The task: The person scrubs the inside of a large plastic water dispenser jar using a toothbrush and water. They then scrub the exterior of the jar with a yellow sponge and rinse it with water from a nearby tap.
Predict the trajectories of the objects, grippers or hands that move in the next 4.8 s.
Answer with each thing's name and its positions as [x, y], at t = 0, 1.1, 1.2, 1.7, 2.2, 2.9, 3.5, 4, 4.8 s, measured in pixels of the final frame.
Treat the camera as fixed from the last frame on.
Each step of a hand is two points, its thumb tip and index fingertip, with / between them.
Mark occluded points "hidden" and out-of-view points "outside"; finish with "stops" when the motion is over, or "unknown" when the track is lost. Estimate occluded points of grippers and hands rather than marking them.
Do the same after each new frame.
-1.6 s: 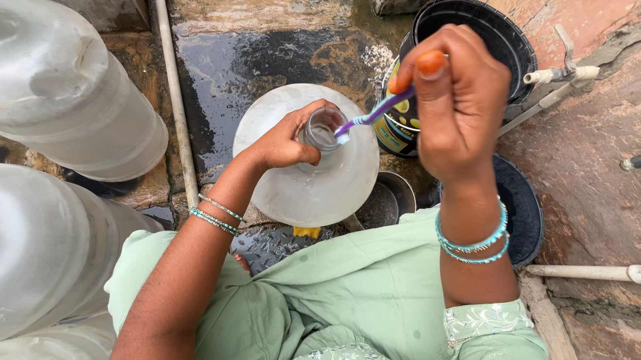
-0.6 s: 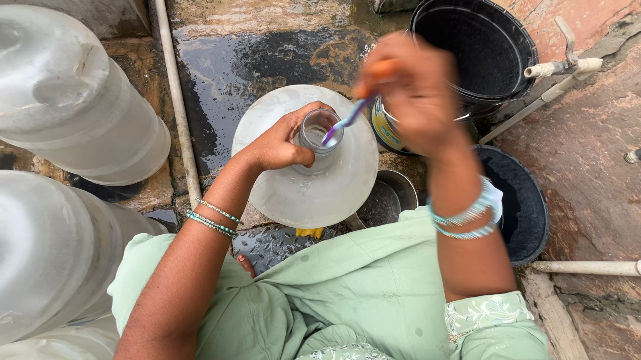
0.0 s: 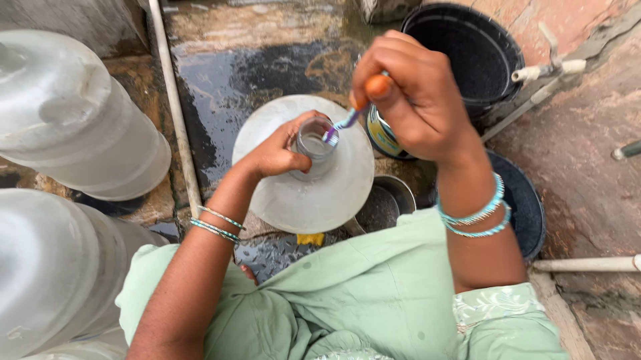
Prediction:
large translucent plastic water jar: [304, 163] [300, 160] [302, 161] [289, 164] [304, 171] [296, 154] [294, 160] [294, 154] [302, 150]
purple and light blue toothbrush: [354, 114] [320, 143] [326, 147] [335, 127] [332, 162] [334, 124] [326, 155] [383, 122] [342, 128]
left hand: [305, 166]/[330, 127] [328, 180]/[337, 136] [330, 184]/[339, 139] [327, 168]/[327, 121] [330, 196]/[347, 156] [330, 154]/[318, 108] [328, 183]/[343, 138] [327, 173]/[327, 115] [330, 167]/[328, 115]
right hand: [372, 88]/[373, 105] [334, 140]/[328, 132] [326, 133]/[329, 125] [365, 104]/[347, 112] [334, 155]/[328, 151] [355, 100]/[340, 112] [330, 147]/[331, 145] [426, 82]/[406, 99] [344, 105]/[339, 115]

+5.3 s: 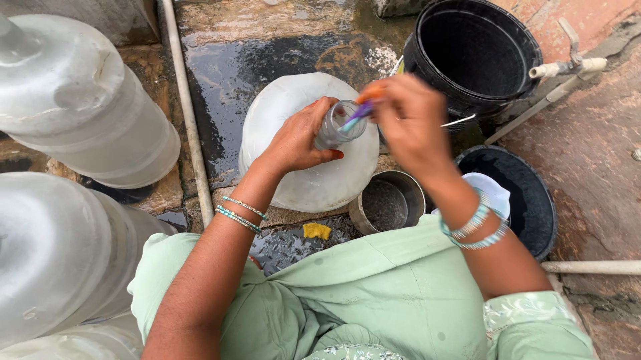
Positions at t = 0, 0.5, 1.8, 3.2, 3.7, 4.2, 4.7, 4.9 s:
purple and light blue toothbrush: [360, 114] [368, 112] [352, 122] [406, 127] [370, 119] [386, 115] [346, 127] [350, 127]
left hand: [340, 159]/[338, 108] [342, 158]/[340, 111] [352, 150]/[338, 111] [348, 157]/[344, 117] [345, 158]/[345, 117] [340, 160]/[347, 121] [349, 161]/[349, 107] [342, 169]/[349, 117]
right hand: [373, 89]/[360, 101] [385, 84]/[374, 96] [379, 95]/[373, 110] [450, 89]/[423, 109] [403, 104]/[389, 103] [419, 77]/[403, 86] [351, 110]/[347, 112] [359, 112]/[354, 115]

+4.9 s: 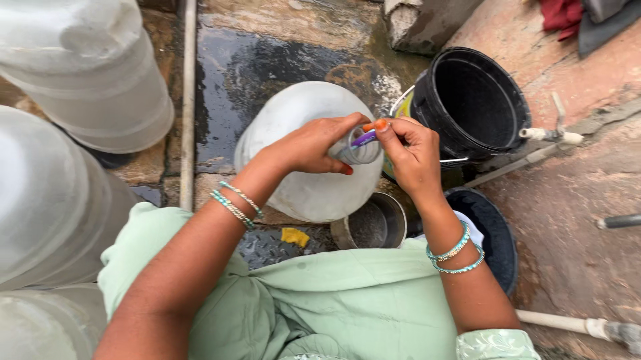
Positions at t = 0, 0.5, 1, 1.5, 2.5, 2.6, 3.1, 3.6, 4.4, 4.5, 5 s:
large translucent plastic water jar: [312, 151] [314, 151] [324, 146] [321, 145] [322, 141] [323, 139] [317, 148] [320, 150] [332, 150] [332, 152] [325, 144]
purple and light blue toothbrush: [367, 137] [384, 135] [388, 126] [404, 124] [395, 118] [380, 123] [380, 136] [375, 131] [372, 151] [378, 143] [383, 122]
left hand: [347, 176]/[366, 128] [348, 171]/[367, 125] [353, 169]/[368, 120] [353, 173]/[372, 120] [358, 160]/[358, 109] [364, 154]/[363, 99] [352, 161]/[368, 114] [355, 167]/[365, 123] [361, 178]/[361, 139] [361, 181]/[366, 139] [356, 163]/[361, 121]
right hand: [380, 125]/[372, 127] [418, 122]/[405, 124] [420, 113]/[406, 115] [448, 100]/[431, 107] [437, 100]/[418, 104] [405, 111]/[388, 114] [395, 121]/[380, 124] [390, 119]/[381, 119] [382, 143]/[381, 141] [386, 122]/[384, 129] [402, 106]/[386, 113]

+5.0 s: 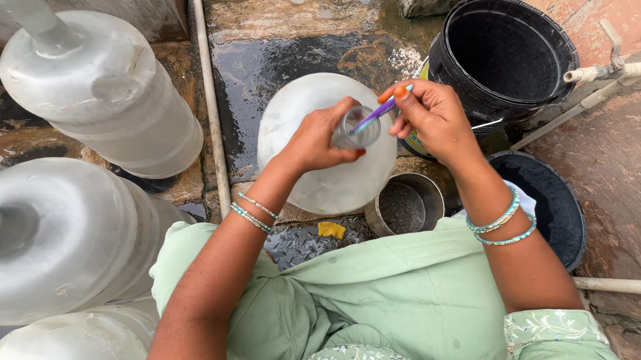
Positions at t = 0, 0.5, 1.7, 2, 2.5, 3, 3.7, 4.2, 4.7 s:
large translucent plastic water jar: [327, 143] [341, 140] [326, 149] [323, 146] [322, 145] [323, 141] [327, 143] stops
purple and light blue toothbrush: [380, 111] [377, 109] [369, 127] [366, 124] [412, 119] [416, 128] [369, 126] [370, 134] [374, 127]
left hand: [361, 156]/[359, 114] [373, 148]/[352, 108] [340, 168]/[364, 132] [353, 168]/[361, 126] [360, 164]/[363, 119] [362, 156]/[358, 114] [362, 161]/[358, 117] [365, 163]/[361, 118] [363, 166]/[362, 123]
right hand: [395, 91]/[381, 101] [392, 93]/[380, 97] [379, 107]/[369, 115] [378, 109]/[367, 116] [473, 76]/[451, 92] [465, 116]/[445, 120] [374, 104]/[368, 110] [388, 126]/[375, 125] [385, 109]/[376, 111]

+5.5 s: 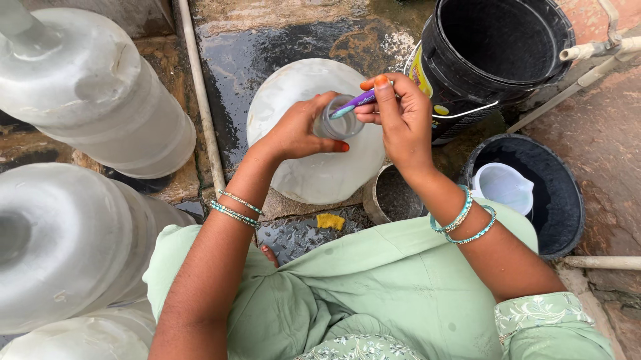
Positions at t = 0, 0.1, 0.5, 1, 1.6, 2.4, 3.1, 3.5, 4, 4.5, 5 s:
large translucent plastic water jar: [317, 131] [316, 130] [332, 134] [319, 148] [332, 147] [331, 139] [331, 137] [331, 136] [329, 137] [314, 150] [312, 151]
purple and light blue toothbrush: [358, 101] [359, 103] [365, 116] [359, 132] [367, 125] [373, 110] [361, 107] [352, 113] [363, 113] [366, 117] [364, 121]
left hand: [346, 153]/[349, 104] [345, 152]/[344, 102] [369, 161]/[357, 99] [334, 173]/[353, 125] [348, 170]/[370, 115] [347, 159]/[365, 111] [341, 153]/[361, 103] [341, 153]/[359, 107] [366, 134]/[352, 90] [362, 157]/[361, 107] [360, 156]/[355, 107]
right hand: [384, 79]/[365, 89] [384, 79]/[366, 91] [367, 94]/[365, 98] [366, 110]/[360, 122] [380, 100]/[373, 109] [400, 73]/[391, 92] [376, 73]/[367, 85] [362, 84]/[354, 88] [381, 85]/[371, 92] [385, 88]/[373, 97] [377, 95]/[366, 101]

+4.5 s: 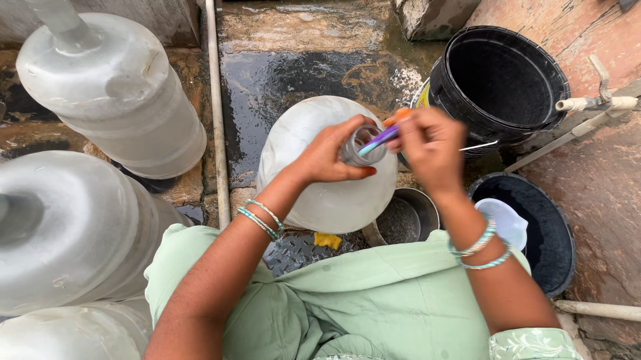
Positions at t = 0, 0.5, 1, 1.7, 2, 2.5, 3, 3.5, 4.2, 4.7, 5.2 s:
large translucent plastic water jar: [327, 164] [325, 165] [326, 160] [325, 157] [329, 158] [332, 157] [331, 157] [345, 164] [343, 156] [345, 165] [343, 163]
purple and light blue toothbrush: [382, 138] [379, 141] [375, 142] [435, 140] [387, 141] [382, 140] [386, 130] [386, 158] [390, 138] [386, 164] [427, 164]
left hand: [372, 175]/[376, 129] [370, 174]/[370, 129] [367, 177]/[379, 131] [369, 171]/[377, 132] [371, 172]/[378, 130] [372, 173]/[374, 137] [371, 168]/[375, 129] [371, 192]/[390, 155] [376, 167]/[373, 124] [364, 195]/[393, 155] [367, 190]/[388, 149]
right hand: [402, 113]/[390, 120] [394, 119]/[382, 123] [389, 119]/[378, 125] [498, 115]/[473, 122] [407, 115]/[394, 123] [391, 112]/[382, 124] [410, 112]/[395, 119] [391, 146]/[384, 143] [416, 124]/[396, 132] [394, 152]/[389, 155] [464, 146]/[448, 146]

